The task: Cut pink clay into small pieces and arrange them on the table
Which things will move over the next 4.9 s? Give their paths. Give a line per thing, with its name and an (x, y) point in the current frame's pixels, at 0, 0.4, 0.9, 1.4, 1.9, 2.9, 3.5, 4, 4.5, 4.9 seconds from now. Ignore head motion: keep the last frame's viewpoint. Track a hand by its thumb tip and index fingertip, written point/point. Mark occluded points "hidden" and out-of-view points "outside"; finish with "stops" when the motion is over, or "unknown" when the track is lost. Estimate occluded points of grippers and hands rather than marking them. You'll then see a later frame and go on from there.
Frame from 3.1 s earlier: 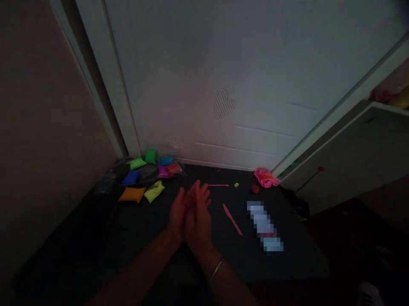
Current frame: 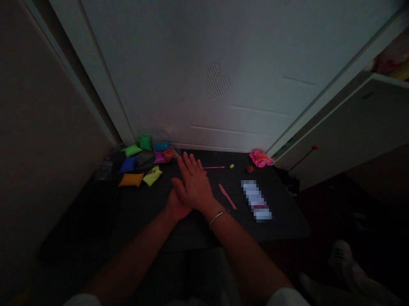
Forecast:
left hand: (185, 178)/(195, 169) (191, 186)/(202, 177) (187, 256)/(203, 240) unknown
right hand: (173, 180)/(178, 158) (162, 196)/(165, 169) (149, 285)/(141, 252) outside/(150, 273) outside/(149, 301) (178, 271)/(184, 227) (170, 263)/(173, 223) (167, 242)/(171, 205) (165, 236)/(171, 201) (215, 202)/(205, 181)

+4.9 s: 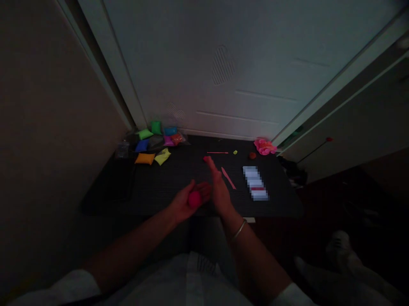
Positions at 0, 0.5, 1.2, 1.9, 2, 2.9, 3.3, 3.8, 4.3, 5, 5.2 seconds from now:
left hand: (197, 183)/(206, 184) (197, 183)/(212, 180) (186, 180)/(186, 169) (186, 180)/(186, 169) unknown
right hand: (214, 177)/(207, 161) (182, 194)/(184, 178) (193, 194)/(200, 181) (191, 196)/(204, 180) (191, 202)/(204, 185) (194, 166)/(207, 154) (192, 188)/(204, 172) (192, 195)/(204, 179) (192, 200)/(204, 184) (192, 196)/(204, 179) (194, 184)/(205, 172)

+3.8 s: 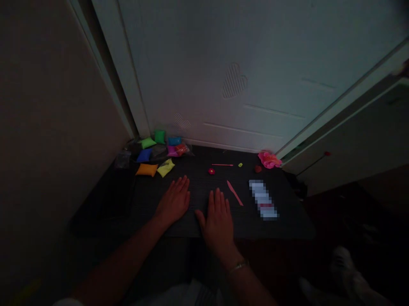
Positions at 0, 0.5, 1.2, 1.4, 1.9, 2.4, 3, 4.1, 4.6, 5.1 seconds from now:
large piece of pink clay: hidden hidden hidden hidden hidden (221, 199) (212, 200) (201, 216) (201, 208) (210, 213)
left hand: (189, 193)/(190, 181) (189, 193)/(190, 181) (189, 193)/(189, 181) (189, 193)/(190, 181) (189, 194)/(190, 181) (219, 206)/(220, 192) (216, 189)/(217, 177) (229, 224)/(222, 201) (228, 206)/(220, 186) (204, 205)/(204, 182)
right hand: (198, 211)/(211, 192) (198, 217)/(211, 198) (198, 212)/(210, 193) (200, 198)/(211, 185) (200, 195)/(211, 178) (244, 207)/(242, 194) (226, 200)/(225, 188) (239, 196)/(237, 189) (241, 197)/(239, 190) (238, 204)/(236, 192)

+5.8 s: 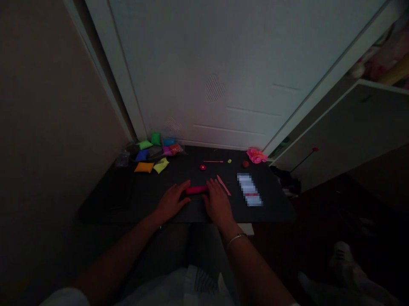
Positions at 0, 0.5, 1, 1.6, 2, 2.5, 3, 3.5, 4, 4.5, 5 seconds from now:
large piece of pink clay: (197, 190) hidden hidden (198, 192) (199, 206) (199, 207) (198, 200) (199, 195) (201, 193) (200, 194) (199, 197)
left hand: (189, 197)/(191, 183) (168, 181)/(171, 170) (167, 182)/(170, 170) (167, 182)/(170, 171) (168, 182)/(171, 169) stops
right hand: (204, 195)/(204, 183) (181, 178)/(185, 168) (180, 180)/(190, 167) (178, 185)/(189, 172) (172, 221)/(185, 197) (169, 227)/(186, 199) (171, 209)/(187, 187) (174, 192)/(188, 178) (175, 186)/(189, 174) (174, 188)/(190, 174) (172, 201)/(189, 182)

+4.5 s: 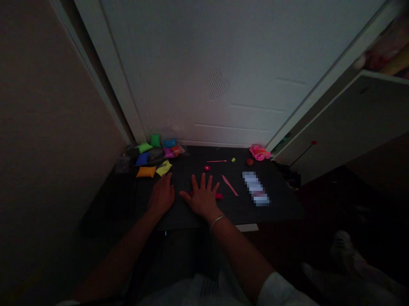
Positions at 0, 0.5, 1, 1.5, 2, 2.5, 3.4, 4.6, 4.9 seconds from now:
large piece of pink clay: (206, 196) (206, 200) (207, 206) (207, 207) (207, 210) (207, 209) (205, 196) (204, 199) (205, 194)
left hand: (172, 185)/(171, 174) (174, 184)/(172, 173) (174, 185)/(172, 173) (174, 184)/(172, 173) (174, 185)/(171, 174) (173, 185)/(172, 173) (194, 198)/(197, 191) (200, 196)/(200, 182) (201, 190)/(197, 177)
right hand: (180, 192)/(194, 175) (179, 206)/(194, 184) (177, 227)/(191, 198) (177, 231)/(190, 200) (176, 238)/(188, 206) (176, 235)/(187, 203) (217, 200)/(216, 194) (204, 207)/(207, 190) (206, 200)/(210, 185)

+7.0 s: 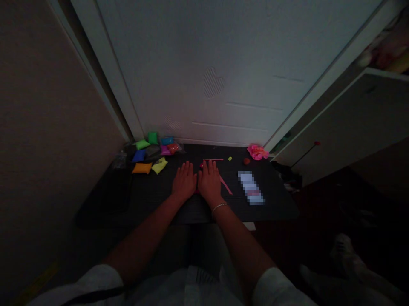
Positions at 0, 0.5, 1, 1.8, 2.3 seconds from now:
large piece of pink clay: (198, 189) (197, 188) (198, 191) (197, 198) (191, 200)
left hand: (196, 173)/(191, 163) (195, 175)/(189, 163) (194, 176)/(187, 166) (192, 192)/(187, 178) (184, 175)/(178, 166)
right hand: (201, 172)/(204, 162) (200, 174)/(207, 163) (201, 176)/(209, 165) (201, 192)/(207, 178) (198, 180)/(204, 166)

